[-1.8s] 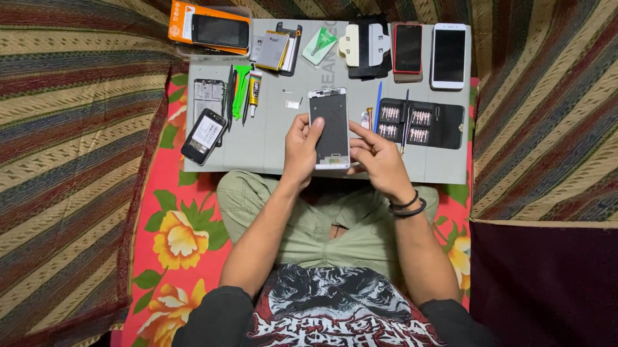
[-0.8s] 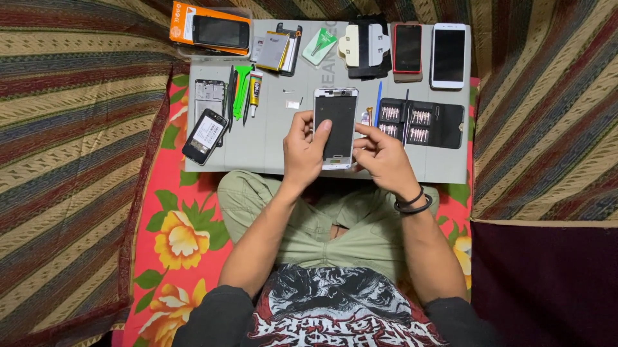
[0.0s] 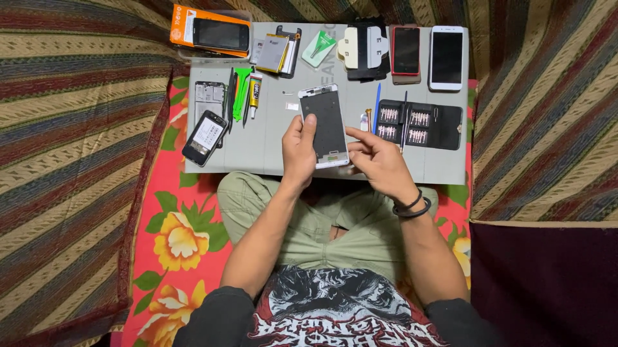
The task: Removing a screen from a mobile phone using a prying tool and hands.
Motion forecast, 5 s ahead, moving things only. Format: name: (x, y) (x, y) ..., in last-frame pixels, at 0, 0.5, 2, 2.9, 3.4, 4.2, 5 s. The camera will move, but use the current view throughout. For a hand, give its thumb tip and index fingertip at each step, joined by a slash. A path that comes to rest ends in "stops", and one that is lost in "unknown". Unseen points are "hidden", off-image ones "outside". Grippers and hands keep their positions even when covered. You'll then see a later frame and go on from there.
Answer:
white-framed phone body with black panel: (323, 126) (321, 122) (323, 122) (326, 123) (324, 122) (336, 130) (342, 139)
left hand: (309, 117)/(318, 129) (305, 115)/(315, 125) (307, 114)/(315, 124) (312, 114)/(321, 127) (304, 117)/(317, 124) (316, 115)/(300, 96) (349, 134)/(331, 101)
right hand: (354, 156)/(346, 130) (352, 159)/(346, 134) (356, 160)/(351, 135) (361, 162)/(355, 134) (361, 160)/(353, 130) (373, 141)/(371, 118) (359, 150)/(349, 135)

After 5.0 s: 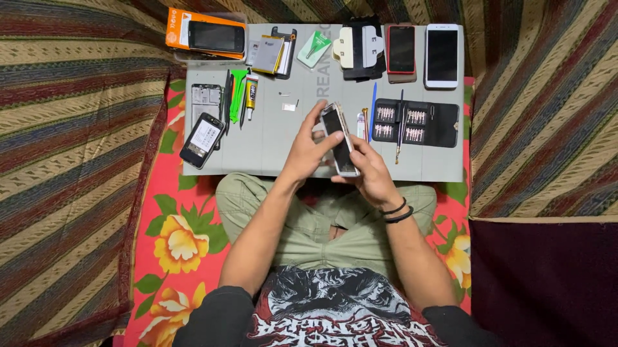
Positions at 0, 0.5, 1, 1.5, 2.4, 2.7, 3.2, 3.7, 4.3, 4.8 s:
white-framed phone body with black panel: (339, 140) (341, 137) (342, 135) (329, 124) (327, 124) (323, 124) stops
left hand: (345, 135)/(326, 102) (344, 148)/(326, 110) (347, 145)/(327, 111) (337, 128)/(310, 104) (336, 125)/(302, 108) (328, 118)/(300, 111) (327, 115)/(295, 108) stops

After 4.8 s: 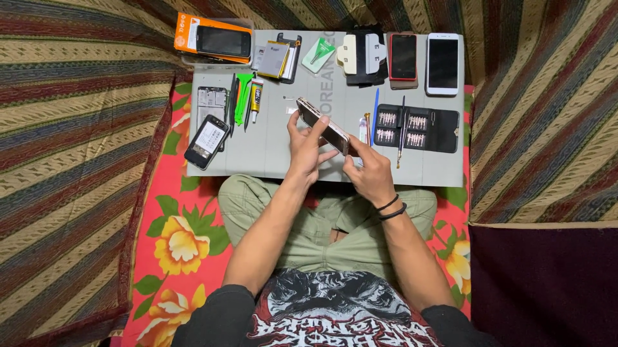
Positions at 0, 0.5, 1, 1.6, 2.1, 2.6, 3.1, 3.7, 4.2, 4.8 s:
white-framed phone body with black panel: (323, 126) (324, 125) (326, 126) (328, 127) (344, 123) (341, 129) (331, 138) stops
left hand: (326, 116)/(296, 113) (328, 115)/(299, 110) (329, 118)/(301, 110) (331, 119)/(299, 110) (333, 141)/(308, 100) (330, 146)/(343, 100) (332, 155)/(342, 116) (337, 156)/(335, 114) stops
right hand: (351, 156)/(347, 135) (348, 157)/(346, 139) (351, 155)/(349, 129) (358, 156)/(354, 129) (370, 157)/(371, 128) (368, 157)/(366, 132) (368, 162)/(362, 137) (368, 152)/(364, 130) stops

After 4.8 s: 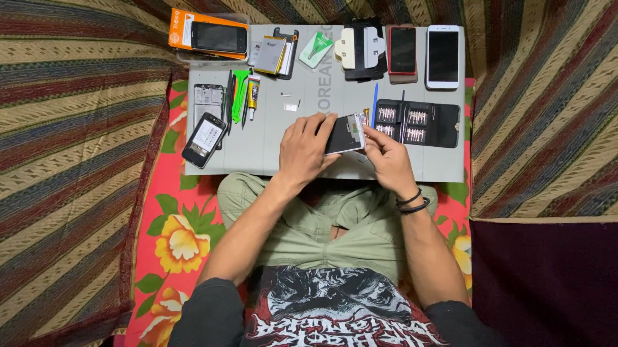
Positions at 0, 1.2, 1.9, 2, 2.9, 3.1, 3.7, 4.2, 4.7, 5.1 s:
white-framed phone body with black panel: (332, 136) (336, 142) (339, 141) (339, 142) (344, 150) (344, 149) (342, 150) (353, 152) (359, 149) (350, 144)
left hand: (335, 155)/(333, 114) (341, 159)/(338, 119) (341, 157)/(340, 119) (340, 157)/(339, 118) (345, 172)/(351, 129) (346, 172)/(351, 128) (343, 173)/(348, 129) (339, 158)/(365, 160) (343, 160)/(335, 123) (353, 171)/(348, 123)
right hand: (369, 151)/(362, 127) (366, 152)/(358, 127) (367, 152)/(359, 126) (367, 151)/(361, 124) (348, 175)/(354, 124) (347, 177)/(354, 126) (347, 178)/(352, 128) (374, 138)/(362, 126) (365, 140)/(370, 112) (356, 153)/(361, 118)

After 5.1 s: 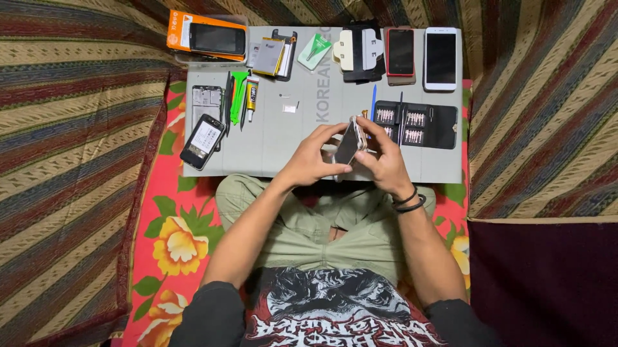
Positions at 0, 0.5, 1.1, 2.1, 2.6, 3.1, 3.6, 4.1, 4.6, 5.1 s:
white-framed phone body with black panel: (349, 145) (337, 145) (332, 147) (332, 150) (333, 149) (332, 148) (334, 151) (334, 154) (338, 145) (348, 149)
left hand: (352, 171)/(347, 124) (332, 162)/(346, 124) (324, 164)/(346, 129) (323, 162)/(346, 133) (323, 154)/(346, 133) (323, 161)/(345, 129) (322, 167)/(345, 133) (322, 169)/(345, 137) (333, 167)/(343, 125) (351, 171)/(343, 128)
right hand: (355, 154)/(360, 119) (368, 143)/(363, 126) (370, 147)/(362, 134) (369, 147)/(359, 131) (371, 149)/(358, 133) (369, 144)/(358, 133) (371, 147)/(361, 137) (372, 150)/(361, 140) (372, 137)/(367, 119) (375, 136)/(367, 116)

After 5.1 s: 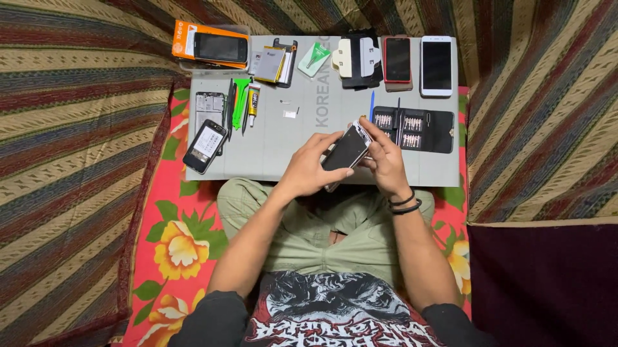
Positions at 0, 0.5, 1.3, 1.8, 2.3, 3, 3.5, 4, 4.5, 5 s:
white-framed phone body with black panel: (346, 153) (347, 154) (322, 132) (320, 130) (322, 123) (322, 125) (318, 127) (308, 126) stops
gold phone back cover: hidden hidden (326, 131) (324, 129) (329, 120) (333, 120) (339, 119) (358, 117) (365, 114) (370, 116)
left hand: (349, 175)/(341, 133) (354, 171)/(342, 134) (327, 129)/(313, 119) (331, 133)/(308, 122) (343, 148)/(309, 121) (342, 144)/(315, 121) (325, 150)/(327, 128) (321, 139)/(318, 135) (307, 133)/(293, 119) (306, 133)/(291, 120)
right hand: (372, 141)/(365, 121) (374, 137)/(364, 122) (339, 164)/(337, 148) (345, 158)/(338, 142) (348, 157)/(343, 136) (357, 151)/(347, 135) (362, 150)/(349, 142) (376, 151)/(367, 140) (382, 150)/(375, 139) (387, 155)/(380, 146)

